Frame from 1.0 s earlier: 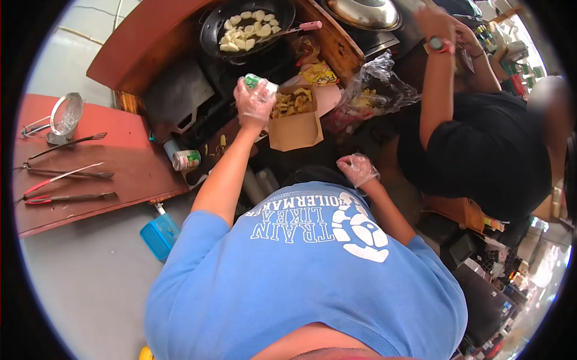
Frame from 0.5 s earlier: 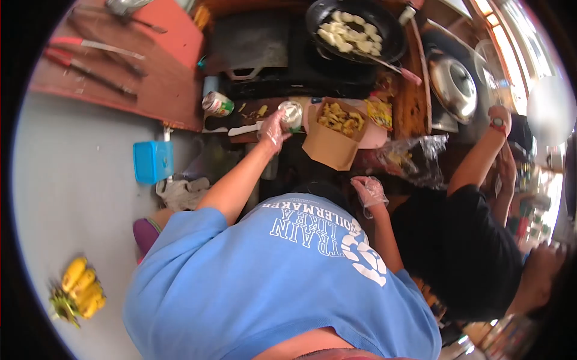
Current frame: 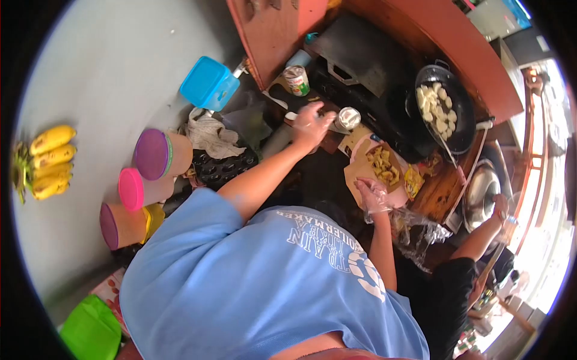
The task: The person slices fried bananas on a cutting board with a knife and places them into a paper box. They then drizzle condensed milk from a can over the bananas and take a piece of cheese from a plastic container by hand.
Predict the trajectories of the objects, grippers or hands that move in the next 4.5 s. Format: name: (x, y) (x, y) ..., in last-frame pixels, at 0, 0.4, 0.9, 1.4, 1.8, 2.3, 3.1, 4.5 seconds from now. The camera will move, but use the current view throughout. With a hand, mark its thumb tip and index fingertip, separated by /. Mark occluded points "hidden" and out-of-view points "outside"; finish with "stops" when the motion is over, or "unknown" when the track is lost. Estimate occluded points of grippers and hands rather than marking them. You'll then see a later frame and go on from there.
blue plastic cheese container: (213, 86) (210, 80) (229, 95) (310, 154) (340, 161) (341, 162) (330, 148) (315, 143)
blue plastic container lid: (203, 81) (203, 77) (222, 91) (308, 150) (340, 156) (334, 153) (289, 137) hidden
left hand: (331, 115)/(320, 107) (226, 85)/(201, 72) (234, 114)/(222, 88) (308, 184)/(315, 155) (332, 192)/(352, 157) (330, 196)/(349, 147) (284, 117)/(295, 128) (330, 113)/(320, 99)
right hand: (360, 183)/(359, 181) (255, 87)/(256, 97) (249, 83)/(242, 88) (342, 152)/(323, 134) (380, 175)/(366, 139) (364, 171)/(356, 142) (360, 148)/(344, 133) (331, 150)/(319, 145)

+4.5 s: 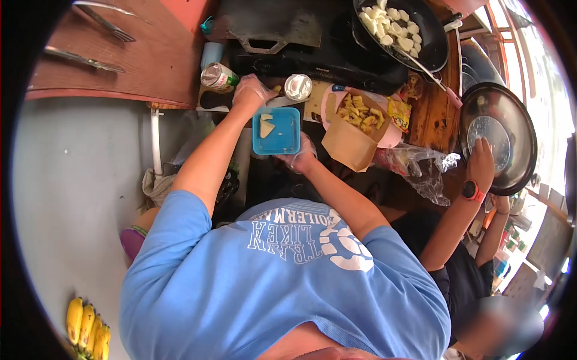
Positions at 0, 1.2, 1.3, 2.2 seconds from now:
blue plastic cheese container: (276, 131) (271, 123) (267, 117) (284, 116)
small fried banana piece: (276, 89) (248, 78) (243, 77) (318, 153)
tin can with green and white label: (219, 77) (218, 76) (217, 75) (244, 86)
left hand: (274, 92)/(255, 82) (245, 83)/(243, 78) (239, 82)/(237, 77) (311, 155)/(313, 147)
right hand: (297, 128)/(281, 129) (293, 123)/(278, 123) (289, 118)/(274, 117) (331, 136)/(300, 136)

